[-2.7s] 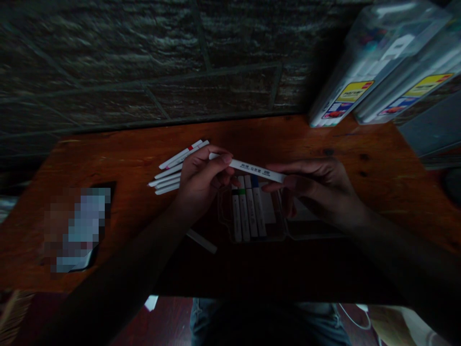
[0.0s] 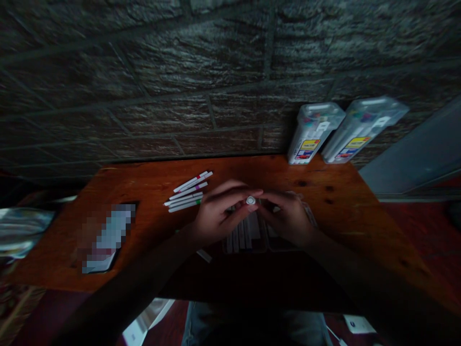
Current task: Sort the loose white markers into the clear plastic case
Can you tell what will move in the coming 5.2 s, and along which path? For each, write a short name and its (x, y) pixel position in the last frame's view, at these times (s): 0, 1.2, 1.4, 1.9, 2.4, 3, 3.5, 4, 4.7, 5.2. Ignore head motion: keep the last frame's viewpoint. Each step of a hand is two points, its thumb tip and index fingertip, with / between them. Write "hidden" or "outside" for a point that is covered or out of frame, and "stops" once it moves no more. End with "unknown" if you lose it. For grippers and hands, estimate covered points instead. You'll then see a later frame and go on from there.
white marker with lime green end: (251, 202) (255, 217) (257, 219) (256, 219) (256, 219) (255, 219) (248, 210) (249, 188) (248, 202) (247, 203)
left hand: (254, 206)/(266, 193) (254, 218)/(265, 205) (254, 220)/(264, 207) (254, 220)/(261, 208) (254, 220)/(261, 208) (254, 219)/(263, 206) (251, 211)/(255, 199) (235, 181)/(234, 179) (250, 208)/(248, 200) (251, 208)/(249, 200)
right hand: (253, 204)/(247, 201) (254, 208)/(244, 205) (253, 210)/(243, 206) (253, 210)/(242, 205) (252, 210)/(244, 206) (254, 210)/(242, 207) (251, 211)/(243, 210) (258, 194)/(256, 189) (257, 199)/(250, 191) (258, 200)/(251, 190)

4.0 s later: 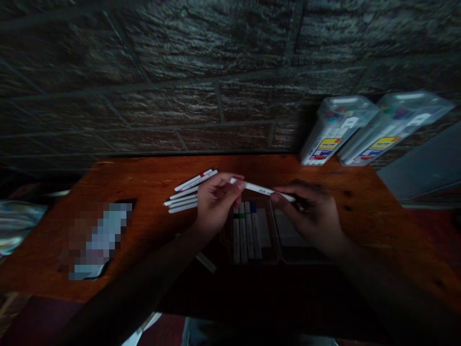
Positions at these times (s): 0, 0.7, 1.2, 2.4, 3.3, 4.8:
white marker with lime green end: (262, 190) (261, 207) (260, 208) (252, 184) (254, 206) (258, 209)
left hand: (247, 182)/(245, 180) (266, 215)/(265, 207) (267, 216)/(266, 206) (245, 187)/(248, 183) (250, 197)/(254, 190) (251, 200)/(256, 192)
right hand: (272, 198)/(270, 192) (269, 203)/(262, 193) (270, 204)/(263, 193) (244, 193)/(244, 188) (247, 209)/(242, 204) (250, 210)/(244, 207)

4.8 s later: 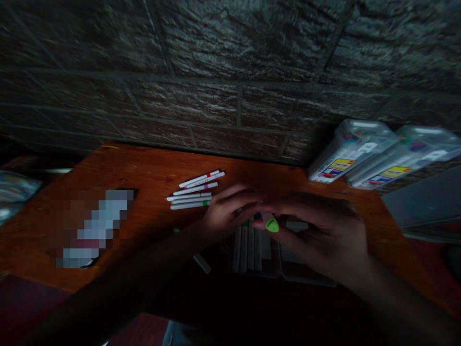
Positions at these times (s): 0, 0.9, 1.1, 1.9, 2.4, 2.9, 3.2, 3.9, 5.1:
white marker with lime green end: (269, 221) (273, 216) (274, 216) (267, 232) (268, 237) stops
left hand: (261, 210)/(268, 203) (263, 200)/(264, 197) (261, 196)/(261, 179) (267, 281)/(273, 273) (264, 277)/(269, 273) (261, 274)/(270, 271) (265, 278)/(270, 272) (263, 275)/(270, 270) (180, 262)/(198, 249)
right hand: (263, 222)/(259, 219) (265, 216)/(263, 220) (265, 210)/(256, 200) (260, 218)/(260, 207) (261, 222)/(261, 220) (263, 220)/(264, 219) (263, 220)/(263, 219) (262, 221)/(264, 218) (268, 198)/(270, 205)

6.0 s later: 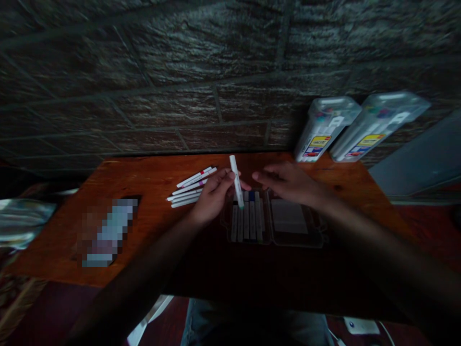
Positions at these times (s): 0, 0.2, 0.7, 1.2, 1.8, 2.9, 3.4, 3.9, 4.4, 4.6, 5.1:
white marker with green end: (237, 181) (238, 178) (252, 185) (255, 186) (254, 187) (248, 178) (253, 182) stops
left hand: (237, 171)/(241, 177) (240, 172)/(242, 173) (240, 183)/(243, 182) (236, 186)/(248, 181) (235, 191)/(245, 181) (228, 179)/(233, 174) (234, 185)/(238, 182) stops
right hand: (252, 174)/(262, 189) (254, 170)/(253, 193) (268, 182)/(270, 193) (279, 177)/(276, 178) (277, 179)/(274, 186) (271, 167)/(266, 174) (272, 171)/(267, 178) (268, 177)/(267, 187) (268, 175)/(269, 189) (268, 176)/(270, 184) (268, 174)/(270, 186)

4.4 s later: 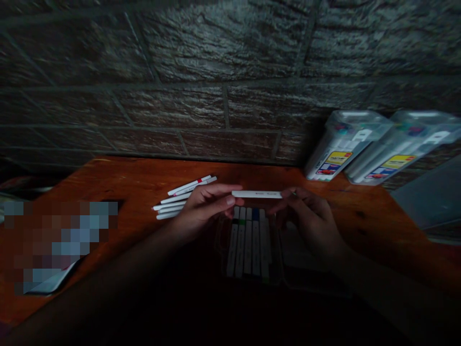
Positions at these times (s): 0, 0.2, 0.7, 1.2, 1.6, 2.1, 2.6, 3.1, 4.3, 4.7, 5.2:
left hand: (238, 200)/(243, 188) (239, 202)/(242, 190) (238, 200)/(243, 189) (238, 205)/(244, 193) (236, 195)/(242, 191) (234, 197)/(238, 198) (235, 196)/(239, 193) (238, 207)/(242, 193) (236, 203)/(241, 198) stops
right hand: (281, 190)/(279, 208) (280, 190)/(281, 202) (281, 189)/(280, 203) (280, 190)/(280, 202) (281, 190)/(280, 201) (276, 195)/(276, 201) (276, 196)/(276, 199) (276, 195)/(275, 207) (278, 195)/(277, 201) (278, 195)/(277, 200) (277, 195)/(278, 204)

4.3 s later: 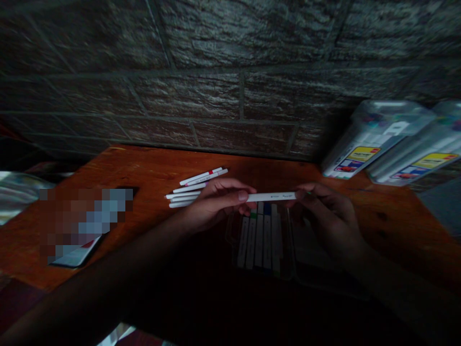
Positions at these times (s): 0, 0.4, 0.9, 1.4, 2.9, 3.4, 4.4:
white marker with green end: (272, 197) (271, 195) (272, 198) (271, 192) (273, 197) (270, 201) (268, 208)
left hand: (250, 196)/(255, 191) (253, 202)/(255, 191) (251, 197)/(254, 193) (253, 200)/(255, 187) (255, 199)/(254, 195) (256, 202)/(256, 199) (266, 211)/(267, 209)
right hand: (293, 190)/(292, 197) (294, 190)/(292, 196) (293, 191)/(292, 200) (295, 188)/(292, 197) (292, 195)/(286, 196) (284, 200)/(280, 201) (267, 213)/(272, 211)

